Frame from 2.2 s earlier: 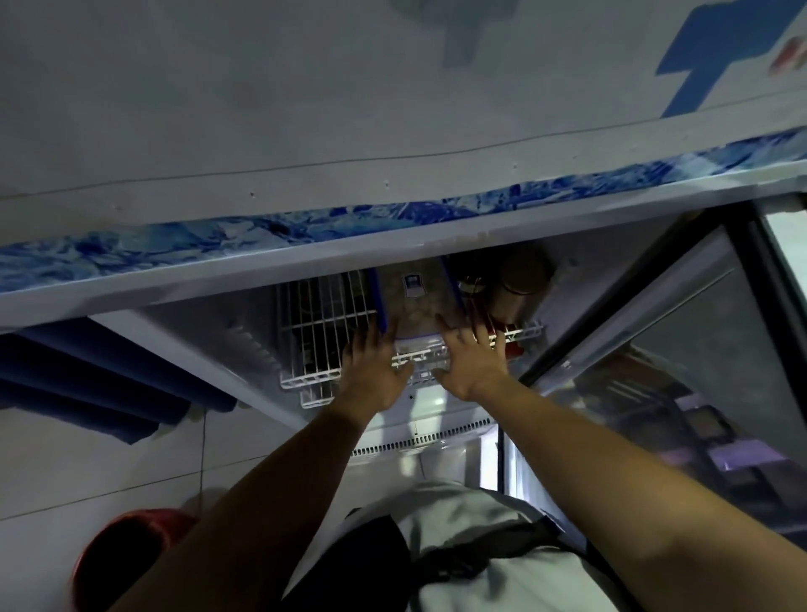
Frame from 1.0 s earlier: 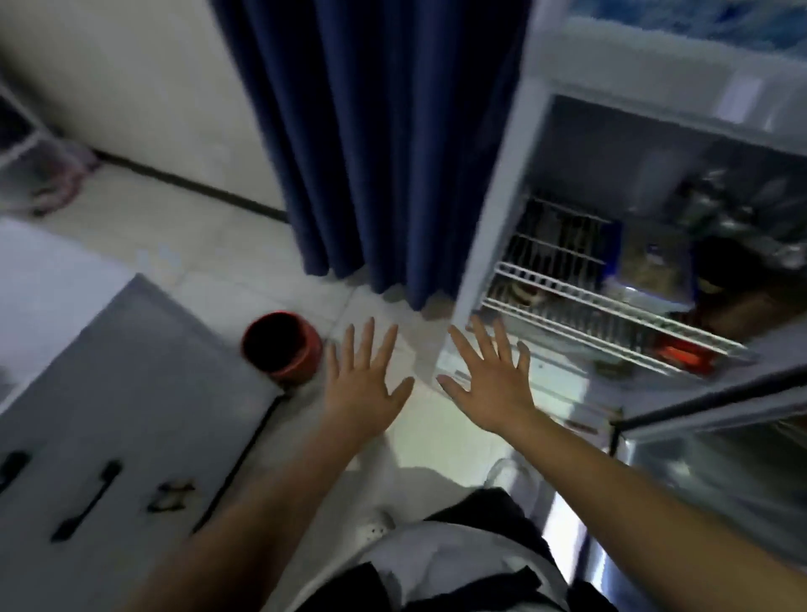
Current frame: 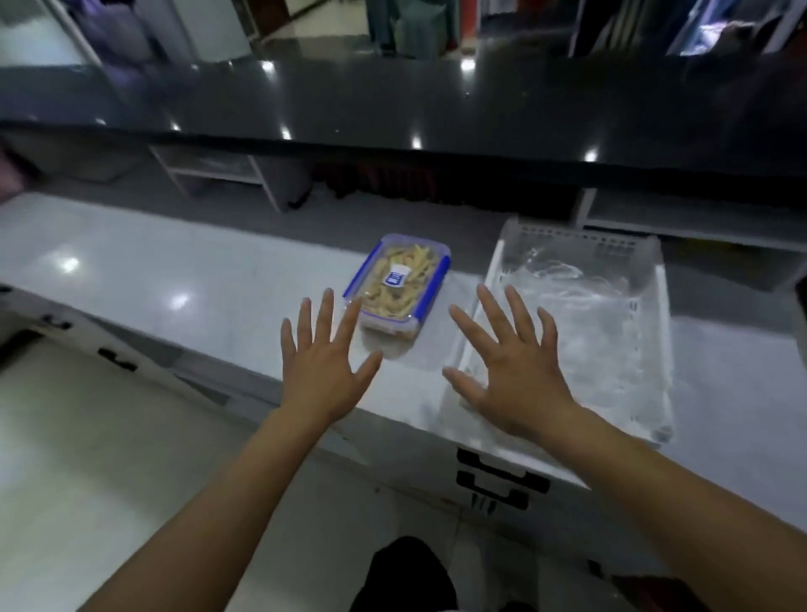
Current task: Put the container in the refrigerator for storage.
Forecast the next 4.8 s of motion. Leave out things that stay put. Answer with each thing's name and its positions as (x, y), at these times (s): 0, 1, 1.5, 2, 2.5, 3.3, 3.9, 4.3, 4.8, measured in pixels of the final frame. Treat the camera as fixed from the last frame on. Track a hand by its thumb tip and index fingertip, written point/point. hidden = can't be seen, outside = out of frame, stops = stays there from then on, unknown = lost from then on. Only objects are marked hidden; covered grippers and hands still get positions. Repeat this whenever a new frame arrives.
clear food container with blue clips: (398, 283) (372, 292) (338, 303) (332, 301) (468, 513) hidden hidden hidden hidden
left hand: (379, 349)/(351, 296) (325, 278)/(326, 248) (297, 261)/(312, 281) (292, 243)/(308, 274) (431, 344)/(442, 396) unknown
right hand: (448, 365)/(454, 304) (386, 280)/(421, 257) (417, 286)/(408, 315) (420, 288)/(399, 319) outside unknown

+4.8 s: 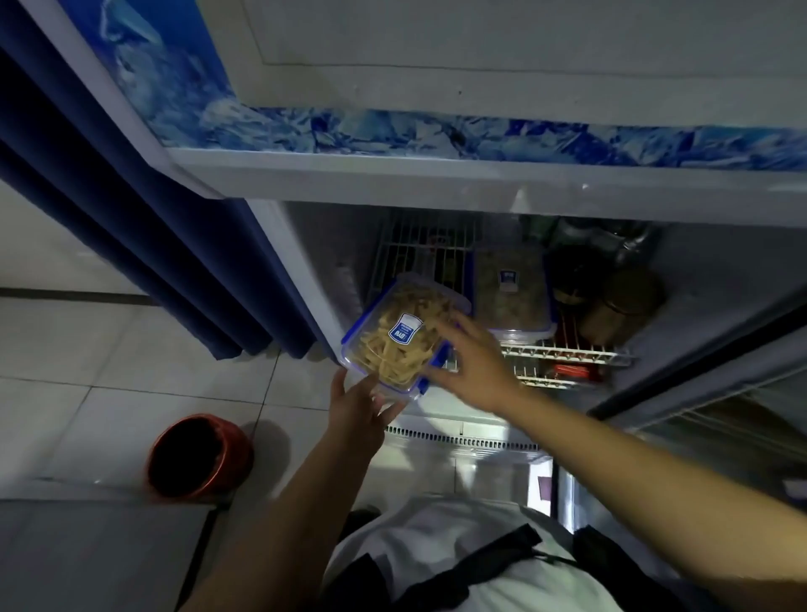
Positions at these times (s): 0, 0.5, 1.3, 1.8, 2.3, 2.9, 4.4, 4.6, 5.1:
clear food container with blue clips: (403, 336) (415, 316) (419, 284) stops
glass refrigerator door: (719, 454) (719, 454) (719, 454) (719, 454) (719, 454) (719, 454) (719, 454) (719, 454) (740, 567)
left hand: (384, 378)/(360, 363) (388, 374)/(366, 326) (410, 372)/(409, 311) (421, 365)/(418, 310) (416, 370)/(419, 313) (422, 375)/(417, 315) (388, 566)/(400, 477) outside/(472, 581) unknown
right hand: (421, 371)/(428, 318) (431, 370)/(422, 338) (439, 352)/(431, 299) (479, 376)/(493, 319) (475, 378)/(493, 324) (473, 384)/(492, 329) outside/(533, 608) outside unknown

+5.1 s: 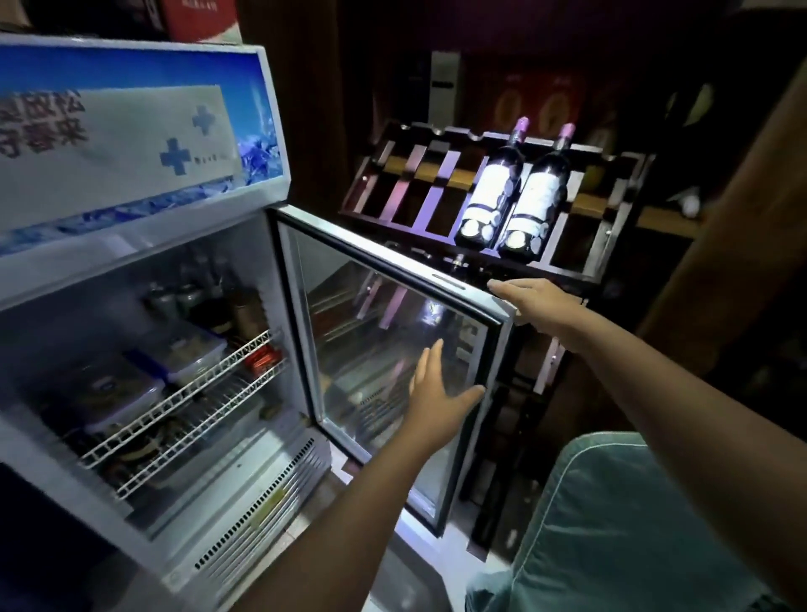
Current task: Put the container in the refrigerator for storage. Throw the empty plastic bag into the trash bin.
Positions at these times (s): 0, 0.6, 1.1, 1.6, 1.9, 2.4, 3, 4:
glass refrigerator door: (385, 360) (351, 375) (249, 368) (193, 360) (189, 346) (176, 340) (176, 340) hidden
left hand: (480, 385)/(438, 336) (400, 461)/(379, 399) (199, 486)/(160, 458) (102, 463)/outside (62, 472)/outside (42, 473)/outside outside unknown
right hand: (485, 285)/(494, 299) (400, 335)/(380, 335) (217, 426)/(190, 370) (126, 425)/(104, 374) (101, 401)/(79, 353) (107, 413)/(92, 364) outside unknown

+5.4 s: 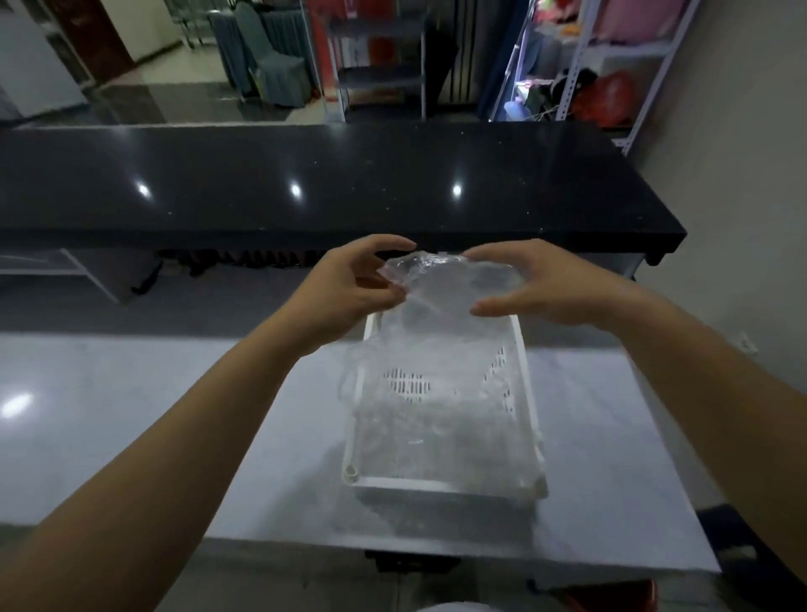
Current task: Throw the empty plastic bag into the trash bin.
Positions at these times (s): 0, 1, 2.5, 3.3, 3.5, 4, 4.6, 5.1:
clear plastic bag: (441, 315) (667, 594) outside (686, 385) (577, 421) (641, 545) (735, 604) outside
clear plastic bag: (441, 442) (441, 442) (441, 442) (549, 475) (580, 495) (584, 554) outside outside
left hand: (404, 298)/(415, 248) outside/(567, 483) (373, 392)/(376, 382) (530, 415)/(547, 418) (537, 422)/(550, 415) (566, 447)/(590, 451) (511, 397)/(521, 399) outside
right hand: (468, 309)/(456, 259) outside outside (788, 468)/outside (642, 552)/(630, 527) outside/(672, 561) outside outside

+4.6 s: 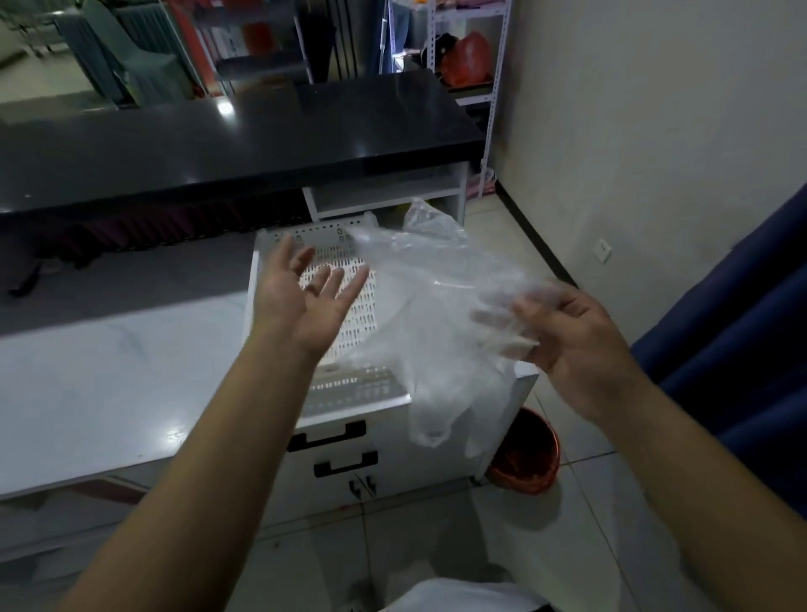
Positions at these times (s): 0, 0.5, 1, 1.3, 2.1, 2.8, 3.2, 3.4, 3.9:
clear plastic bag: (448, 315) (568, 359) (615, 401) (589, 402) (620, 428) (646, 388) (580, 410) (534, 411) (512, 442)
clear plastic bag: (435, 347) (513, 383) (562, 421) (540, 419) (597, 443) (636, 399) (577, 415) (532, 414) (512, 442)
left hand: (311, 239)/(333, 249) (512, 360)/(521, 323) (574, 388)/(573, 356) (501, 377)/(516, 364) (601, 371)/(626, 388) (625, 395)/(620, 385) (579, 407)/(571, 397) (551, 426)/(534, 409) (537, 461)/(515, 447)
right hand: (508, 299)/(502, 304) (640, 283)/(588, 284) (689, 378)/(657, 363) (700, 397)/(681, 388) (620, 424)/(624, 418) (669, 378)/(656, 377) (591, 434)/(579, 405) (575, 448)/(571, 421) (557, 468)/(554, 445)

